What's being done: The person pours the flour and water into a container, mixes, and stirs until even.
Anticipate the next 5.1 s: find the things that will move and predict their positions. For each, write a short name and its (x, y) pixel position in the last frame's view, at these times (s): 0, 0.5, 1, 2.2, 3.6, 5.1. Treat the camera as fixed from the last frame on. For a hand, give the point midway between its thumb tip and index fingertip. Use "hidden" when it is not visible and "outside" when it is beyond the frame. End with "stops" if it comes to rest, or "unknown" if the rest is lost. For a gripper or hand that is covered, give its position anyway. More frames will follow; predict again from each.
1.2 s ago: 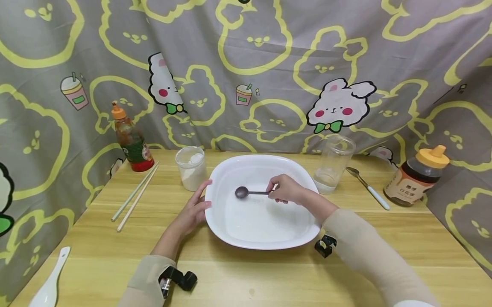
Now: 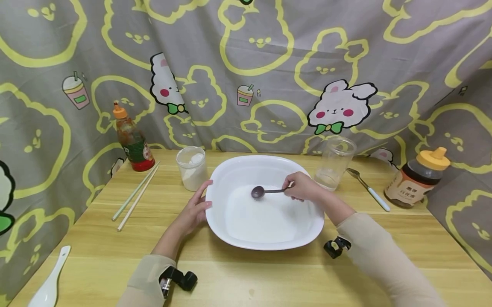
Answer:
dark brown long-handled spoon: (271, 191) (260, 209) (267, 198) (254, 202) (255, 206) (260, 213)
right hand: (286, 194) (280, 207) (284, 201) (272, 204) (274, 204) (280, 209)

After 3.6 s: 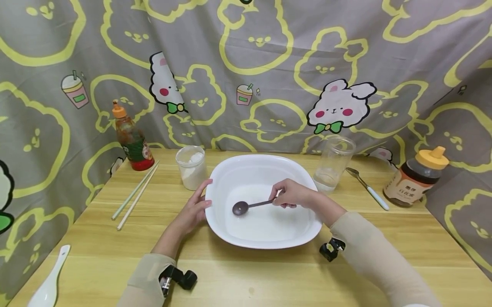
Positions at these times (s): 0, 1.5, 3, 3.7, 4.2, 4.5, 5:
dark brown long-handled spoon: (254, 206) (259, 212) (276, 218) (280, 189) (251, 214) (279, 218) (295, 192)
right hand: (274, 203) (279, 208) (296, 212) (294, 191) (271, 210) (297, 210) (309, 192)

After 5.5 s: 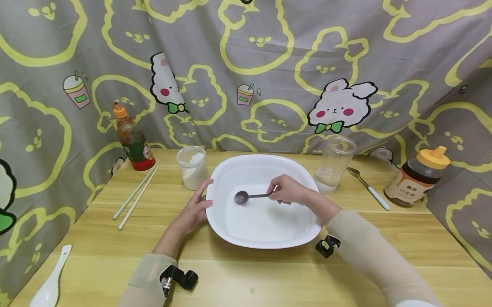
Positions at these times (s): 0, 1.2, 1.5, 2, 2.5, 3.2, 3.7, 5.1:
dark brown long-handled spoon: (254, 196) (275, 188) (255, 202) (291, 198) (265, 190) (292, 200) (271, 188) (284, 188)
right hand: (271, 198) (288, 190) (274, 201) (306, 196) (281, 193) (309, 197) (287, 190) (298, 190)

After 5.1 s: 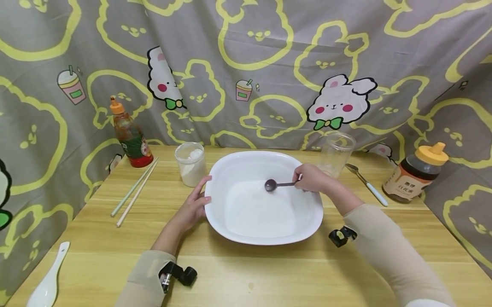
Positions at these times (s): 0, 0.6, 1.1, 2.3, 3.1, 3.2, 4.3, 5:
dark brown long-handled spoon: (283, 185) (255, 204) (298, 202) (264, 215) (293, 189) (291, 186) (295, 204) (274, 182)
right hand: (297, 187) (274, 203) (316, 198) (285, 210) (311, 186) (307, 185) (313, 198) (289, 184)

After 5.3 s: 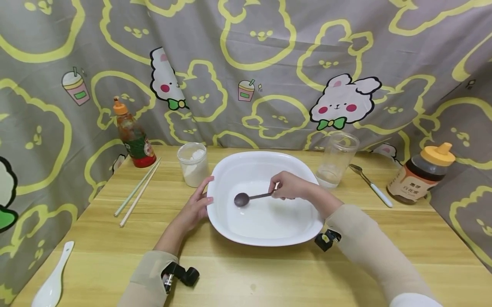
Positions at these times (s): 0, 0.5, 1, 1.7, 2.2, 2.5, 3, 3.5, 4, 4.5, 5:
dark brown long-handled spoon: (255, 197) (287, 211) (290, 187) (249, 199) (283, 223) (304, 209) (288, 182) (254, 200) (282, 223) (301, 192) (269, 184)
right hand: (274, 197) (307, 205) (306, 187) (267, 200) (302, 213) (321, 200) (302, 183) (272, 200) (302, 215) (317, 188) (284, 186)

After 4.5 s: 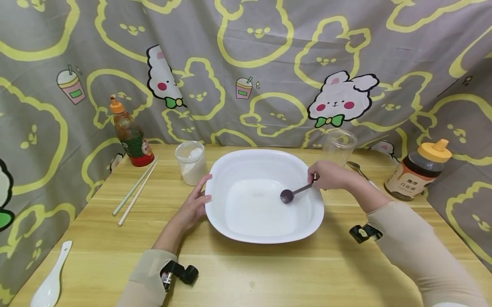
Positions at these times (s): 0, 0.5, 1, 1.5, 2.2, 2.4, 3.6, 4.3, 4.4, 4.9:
dark brown long-handled spoon: (299, 190) (267, 182) (254, 218) (300, 208) (275, 180) (256, 186) (283, 189) (281, 205) (285, 196) (270, 203)
right hand: (315, 186) (282, 184) (274, 211) (317, 200) (288, 182) (272, 189) (299, 188) (299, 199) (300, 193) (289, 200)

